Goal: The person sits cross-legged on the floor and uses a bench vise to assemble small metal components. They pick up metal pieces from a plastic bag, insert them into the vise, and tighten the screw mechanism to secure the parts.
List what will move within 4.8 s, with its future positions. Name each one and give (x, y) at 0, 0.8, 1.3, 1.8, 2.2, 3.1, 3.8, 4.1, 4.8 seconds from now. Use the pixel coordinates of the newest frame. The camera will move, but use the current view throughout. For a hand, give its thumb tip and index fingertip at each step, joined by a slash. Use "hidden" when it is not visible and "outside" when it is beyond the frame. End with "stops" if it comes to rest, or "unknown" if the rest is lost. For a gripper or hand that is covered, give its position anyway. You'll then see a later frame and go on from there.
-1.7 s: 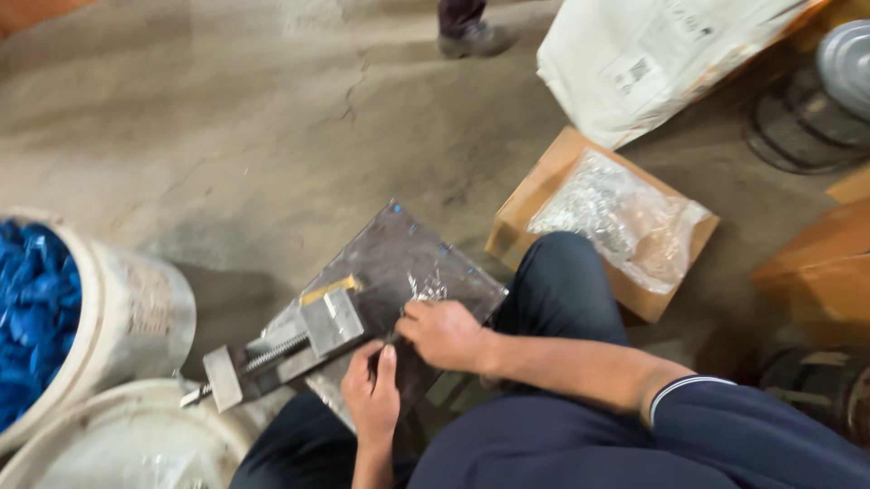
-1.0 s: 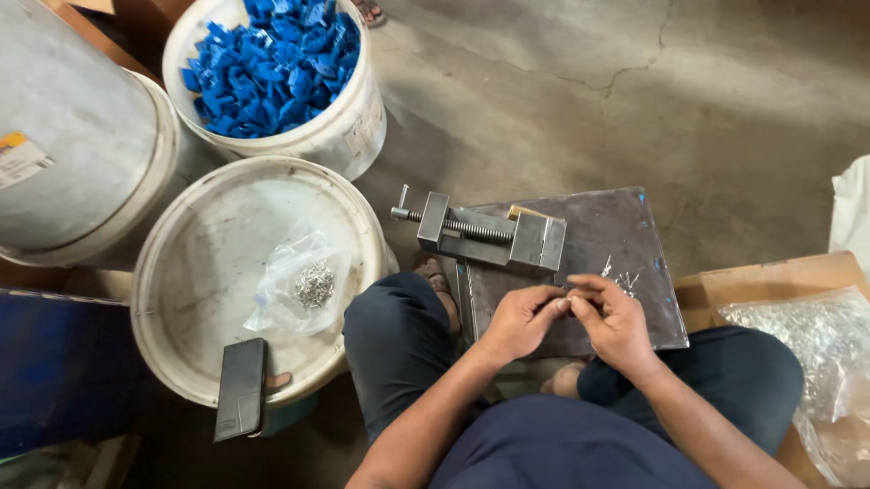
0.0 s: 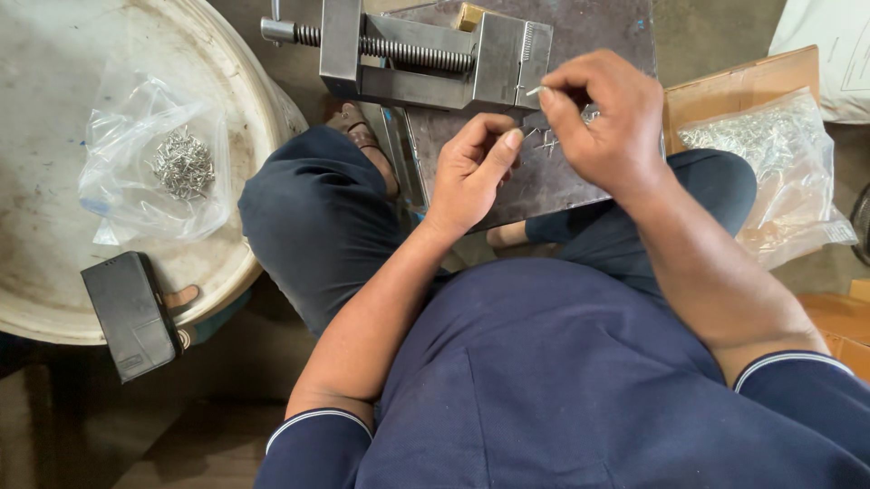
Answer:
left hand: (514, 138)/(518, 137) (509, 139)/(509, 137) (504, 144)/(503, 143) (456, 144)/(462, 161) (519, 135)/(518, 151) (555, 160)/(555, 160) (557, 160)/(556, 159) (564, 161)/(563, 159) (558, 160)/(564, 177)
right hand: (553, 92)/(559, 91) (554, 127)/(558, 124) (522, 139)/(539, 132) (490, 157)/(492, 149) (555, 131)/(560, 120) (586, 123)/(587, 117) (569, 159)/(574, 152) (573, 156)/(588, 154) (583, 163)/(587, 159)

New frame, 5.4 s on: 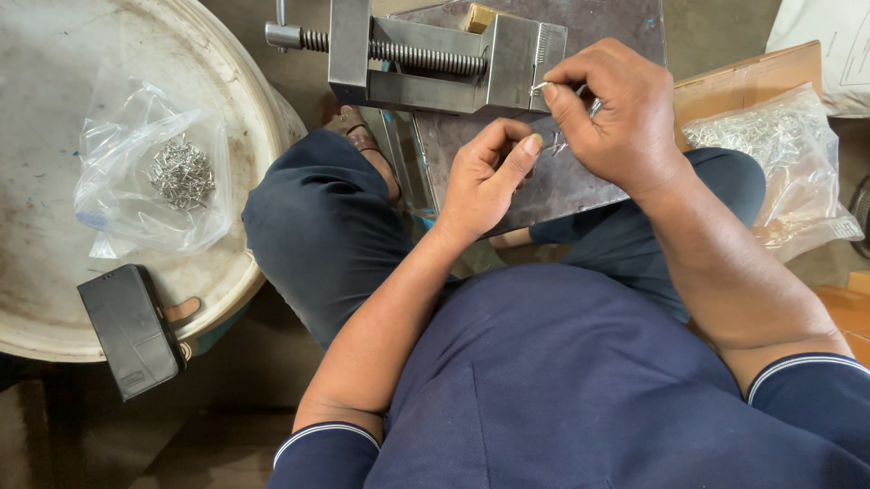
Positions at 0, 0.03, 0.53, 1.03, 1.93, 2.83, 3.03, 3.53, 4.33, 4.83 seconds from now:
small metal pin: hidden hidden hidden (555, 145) (545, 149) (538, 84) hidden hidden hidden hidden
small metal pin: hidden hidden hidden hidden hidden hidden hidden hidden (547, 137) (538, 83)
left hand: (534, 144)/(536, 147) (534, 144)/(536, 147) (523, 138)/(526, 142) (536, 144)/(531, 147) (531, 149)/(541, 165) (533, 143)/(538, 143) (528, 141)/(535, 141) (537, 149)/(536, 145) (540, 152)/(545, 149) (546, 156)/(543, 152)
right hand: (556, 87)/(558, 87) (555, 88)/(558, 87) (578, 136)/(583, 123) (555, 145)/(564, 144) (553, 156)/(556, 149) (557, 83)/(555, 77) (593, 84)/(592, 74) (552, 134)/(562, 128) (563, 135)/(568, 129) (554, 83)/(558, 82)

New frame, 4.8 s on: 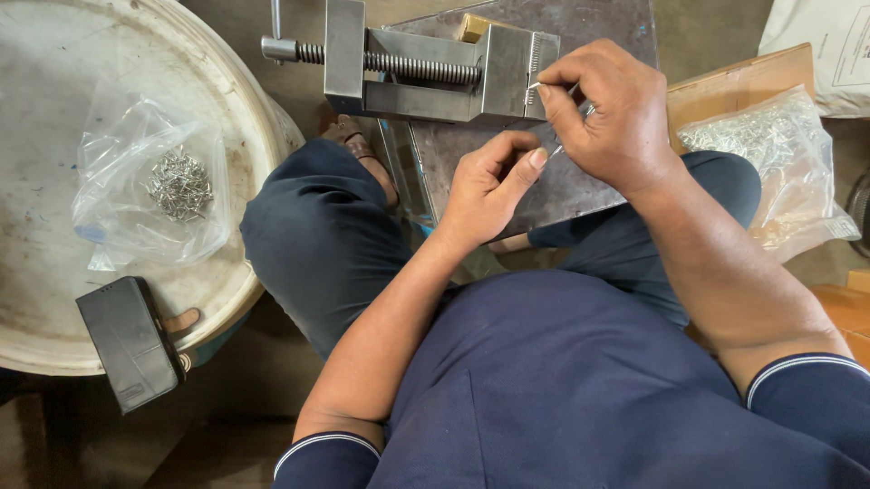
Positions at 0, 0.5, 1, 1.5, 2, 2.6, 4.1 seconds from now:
small metal pin: hidden hidden hidden (550, 151) (549, 155) (535, 86) hidden
left hand: (542, 159)/(539, 155) (533, 157)/(534, 153) (546, 163)/(539, 152) (551, 165)/(557, 150) (546, 165)/(548, 162) stops
right hand: (548, 87)/(553, 86) (582, 111)/(584, 107) (573, 122)/(578, 121) (564, 144)/(561, 144) (560, 153)/(559, 147) (555, 84)/(560, 83) (547, 154)/(556, 147)

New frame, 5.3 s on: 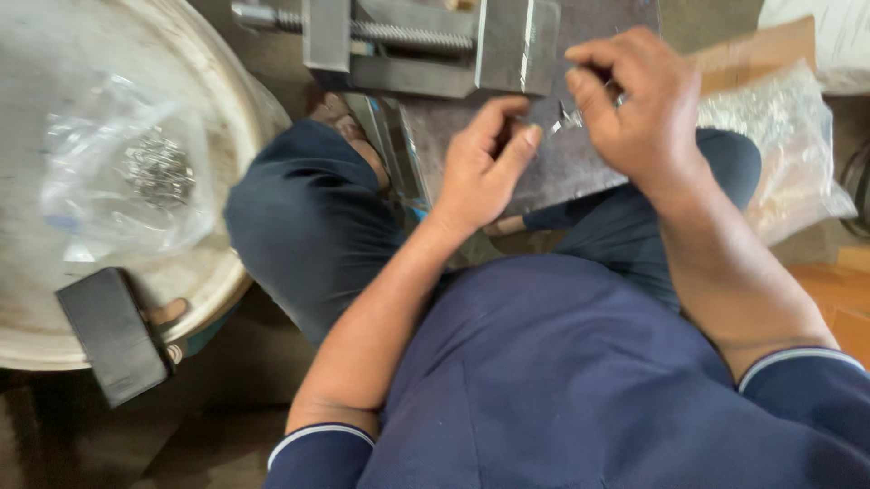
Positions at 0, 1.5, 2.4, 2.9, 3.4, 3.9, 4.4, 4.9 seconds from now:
small metal pin: hidden hidden hidden hidden (550, 134) (540, 140) (528, 87) hidden
left hand: (537, 134)/(529, 111) (539, 139)/(540, 139) (538, 138)/(533, 132) (530, 139)/(526, 126) (535, 139)/(530, 128) (532, 139)/(530, 150) (528, 136)/(528, 111) (526, 130)/(523, 99)
right hand: (584, 74)/(581, 61) (564, 115)/(570, 113) (588, 86)/(587, 77) (560, 125)/(568, 123) (563, 129)/(565, 125) (549, 143)/(542, 137) (540, 87)/(547, 86) (578, 83)/(579, 70)

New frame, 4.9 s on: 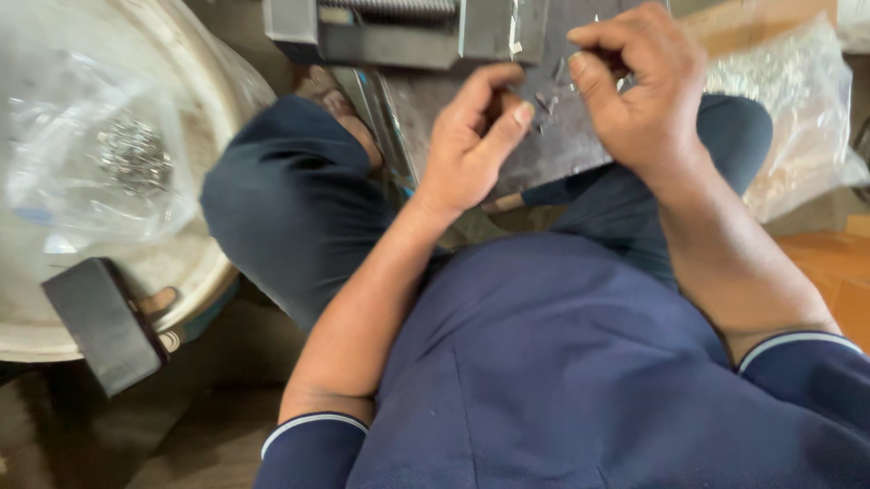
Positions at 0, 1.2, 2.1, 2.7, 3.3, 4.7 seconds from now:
small metal pin: hidden hidden hidden (558, 127) (543, 66) hidden
left hand: (526, 115)/(524, 81) (530, 128)/(522, 86) (550, 134)/(545, 116) (550, 131)/(546, 155) (535, 122)/(532, 93) (553, 141)/(550, 100)
right hand: (582, 62)/(582, 48) (581, 117)/(586, 98) (561, 142)/(570, 138) (566, 130)/(563, 121) (553, 61)/(563, 63) (579, 129)/(577, 126)

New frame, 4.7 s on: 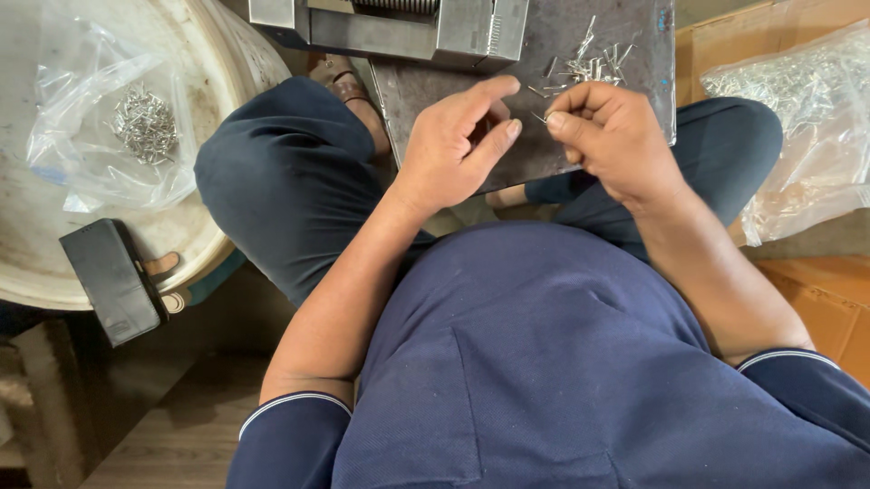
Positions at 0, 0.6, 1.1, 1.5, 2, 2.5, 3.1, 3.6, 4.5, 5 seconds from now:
small metal pin: hidden hidden hidden hidden hidden hidden hidden hidden (517, 121) (501, 51)
left hand: (515, 130)/(513, 87) (522, 128)/(520, 119) (489, 88)/(489, 88) (499, 92)/(493, 90) (495, 92)/(493, 77) (500, 97)/(492, 79) (502, 95)/(495, 78) (507, 98)/(500, 80) (507, 122)/(510, 143) (501, 105)/(503, 74)
right hand: (553, 120)/(551, 116) (541, 124)/(540, 119) (553, 116)/(556, 107) (523, 139)/(531, 133) (540, 121)/(543, 115) (514, 140)/(526, 131) (536, 116)/(538, 111) (534, 117)/(545, 108) (531, 123)/(529, 112) (512, 49)/(524, 49)

